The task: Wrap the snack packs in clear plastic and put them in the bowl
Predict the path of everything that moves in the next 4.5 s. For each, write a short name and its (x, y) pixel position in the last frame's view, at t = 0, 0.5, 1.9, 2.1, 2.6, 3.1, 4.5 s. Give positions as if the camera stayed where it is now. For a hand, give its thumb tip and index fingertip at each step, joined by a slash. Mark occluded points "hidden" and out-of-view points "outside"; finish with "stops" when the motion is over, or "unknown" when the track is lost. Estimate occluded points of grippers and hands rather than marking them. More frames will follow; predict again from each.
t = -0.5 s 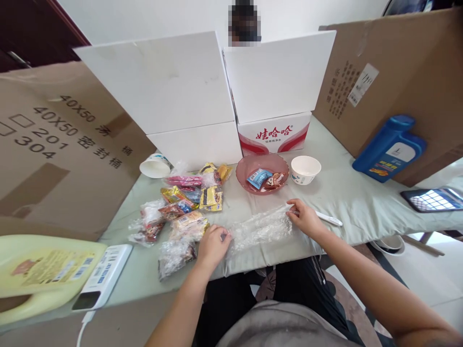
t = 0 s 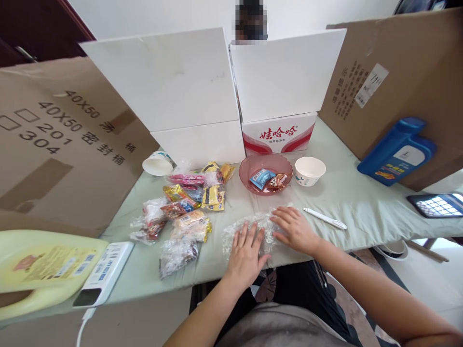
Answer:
clear plastic wrap sheet: (259, 231) (264, 243) (279, 237) (285, 246) (263, 232) (258, 227) (267, 228)
left hand: (266, 251)/(265, 230) (237, 272)/(243, 266) (282, 262)/(280, 245) (289, 272)/(290, 256) (274, 269)/(280, 251) (268, 257)/(271, 246) (257, 236)/(263, 216)
right hand: (274, 233)/(270, 217) (306, 261)/(296, 244) (325, 260)/(312, 251) (329, 277)/(316, 274) (262, 220)/(254, 210) (258, 212)/(253, 204) (267, 219)/(264, 218)

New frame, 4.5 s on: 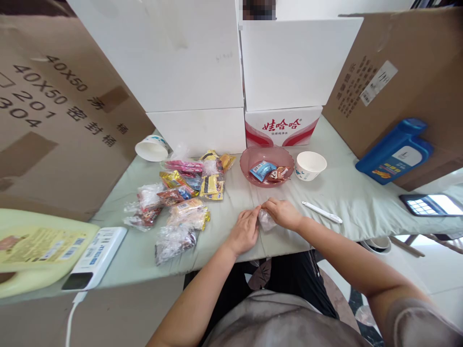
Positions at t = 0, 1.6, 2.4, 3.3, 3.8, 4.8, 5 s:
clear plastic wrap sheet: (211, 187) (211, 187) (233, 200) (269, 230) (278, 228) (259, 235) (264, 239)
yellow snack packs: (211, 187) (211, 187) (233, 200) (268, 230) stops
white utility knife: (323, 212) (323, 212) (315, 210) (318, 215) (320, 218) (331, 220) (331, 220)
left hand: (256, 226)/(263, 207) (254, 224)/(258, 223) (229, 193)/(224, 187) (266, 247)/(270, 238) (257, 228)/(252, 218) (254, 260)/(258, 260) (264, 263)/(265, 265)
right hand: (267, 210)/(263, 210) (295, 172)/(298, 171) (311, 223)/(309, 219) (290, 229)/(279, 224) (321, 219)/(316, 215) (289, 228)/(288, 229) (291, 231)/(284, 230)

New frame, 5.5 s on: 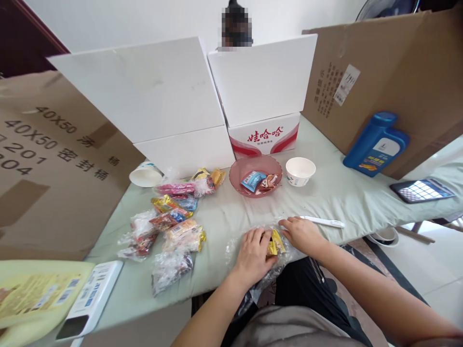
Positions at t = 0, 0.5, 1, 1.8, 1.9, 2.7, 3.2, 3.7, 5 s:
clear plastic wrap sheet: (269, 262) (255, 247) (254, 248) (256, 243) (259, 241) (260, 225) (263, 220) (259, 220) (265, 239)
yellow snack packs: (273, 243) (244, 184) (261, 185) (256, 187) stops
left hand: (275, 254)/(273, 232) (252, 194)/(239, 173) (263, 192)/(266, 182) (239, 325)/(245, 274) (235, 306)/(243, 290) (224, 227)/(224, 228) (246, 227)/(250, 228) (255, 228)/(254, 215) (227, 265)/(231, 267)
right hand: (284, 230)/(283, 228) (278, 229)/(275, 225) (279, 229)/(275, 225) (297, 275)/(283, 241) (299, 263)/(293, 255) (291, 215)/(293, 203) (290, 212)/(290, 202) (266, 223)/(262, 208) (307, 243)/(299, 242)

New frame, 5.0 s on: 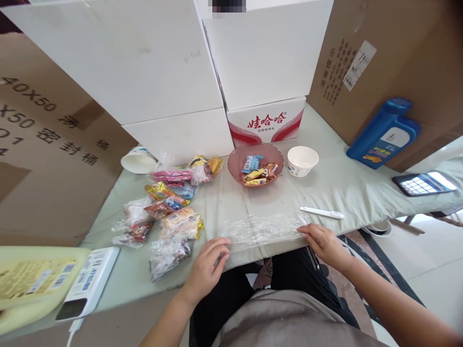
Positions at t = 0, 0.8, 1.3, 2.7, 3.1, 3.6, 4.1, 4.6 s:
clear plastic wrap sheet: (263, 229) (261, 228) (261, 226) (248, 227) (254, 231) (256, 234) (257, 244) (248, 230)
left hand: (224, 254)/(228, 256) (228, 223)/(225, 221) (240, 232)/(235, 219) (255, 253)/(259, 241) (247, 226)/(247, 227) (245, 228)/(251, 220) (253, 235)/(257, 221) (238, 229)/(244, 210)
right hand: (306, 234)/(298, 233) (292, 215)/(295, 213) (283, 252)/(283, 221) (249, 213)/(244, 205) (257, 210)/(250, 203) (263, 274)/(252, 253) (264, 265)/(255, 262) (251, 221)/(250, 219)

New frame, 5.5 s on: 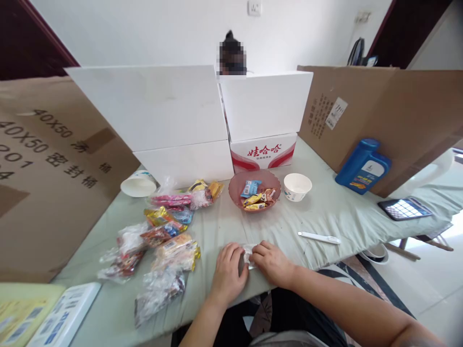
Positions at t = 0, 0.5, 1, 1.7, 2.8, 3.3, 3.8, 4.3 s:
clear plastic wrap sheet: (174, 251) (174, 251) (174, 251) (176, 248) (249, 256) (261, 250) (251, 252) (237, 255)
orange snack pack: (174, 248) (174, 248) (174, 248) (176, 247) (248, 255) (260, 250) (251, 253) (253, 250)
white utility knife: (319, 237) (319, 237) (319, 237) (314, 239) (279, 240) (322, 236) stops
left hand: (244, 263)/(245, 253) (242, 260)/(245, 254) (248, 263)/(248, 255) (164, 259)/(174, 239) (244, 261)/(241, 249) (256, 252)/(256, 243) (253, 259)/(248, 244) (214, 262)/(214, 264)
right hand: (253, 266)/(249, 265) (290, 180)/(291, 180) (289, 177)/(293, 182) (310, 251)/(307, 244) (258, 253)/(248, 246) (304, 238)/(296, 233) (259, 244)/(252, 238) (268, 244)/(262, 246)

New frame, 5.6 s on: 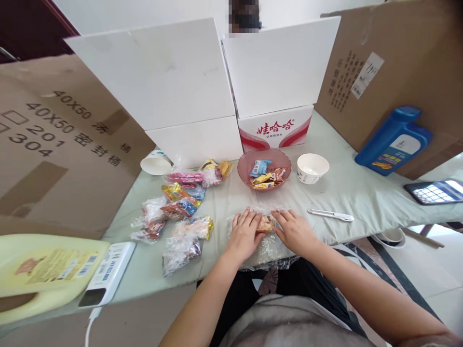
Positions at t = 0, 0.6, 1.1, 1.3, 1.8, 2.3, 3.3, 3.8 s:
clear plastic wrap sheet: (266, 243) (253, 238) (267, 240) (258, 234) (271, 234) (266, 236) (262, 237) (261, 229)
orange snack pack: (264, 225) (245, 176) (254, 168) stops
left hand: (261, 232)/(264, 216) (247, 179)/(240, 171) (268, 223)/(268, 213) (242, 216)/(238, 205) (248, 239)/(246, 222) (241, 215)/(240, 202) (232, 231)/(232, 220) (231, 220)/(230, 219)
right hand: (274, 226)/(271, 212) (266, 237)/(267, 212) (267, 236)/(268, 210) (267, 239)/(270, 211) (286, 211)/(288, 197) (300, 258)/(289, 230) (292, 229)/(292, 210) (291, 213)/(288, 203)

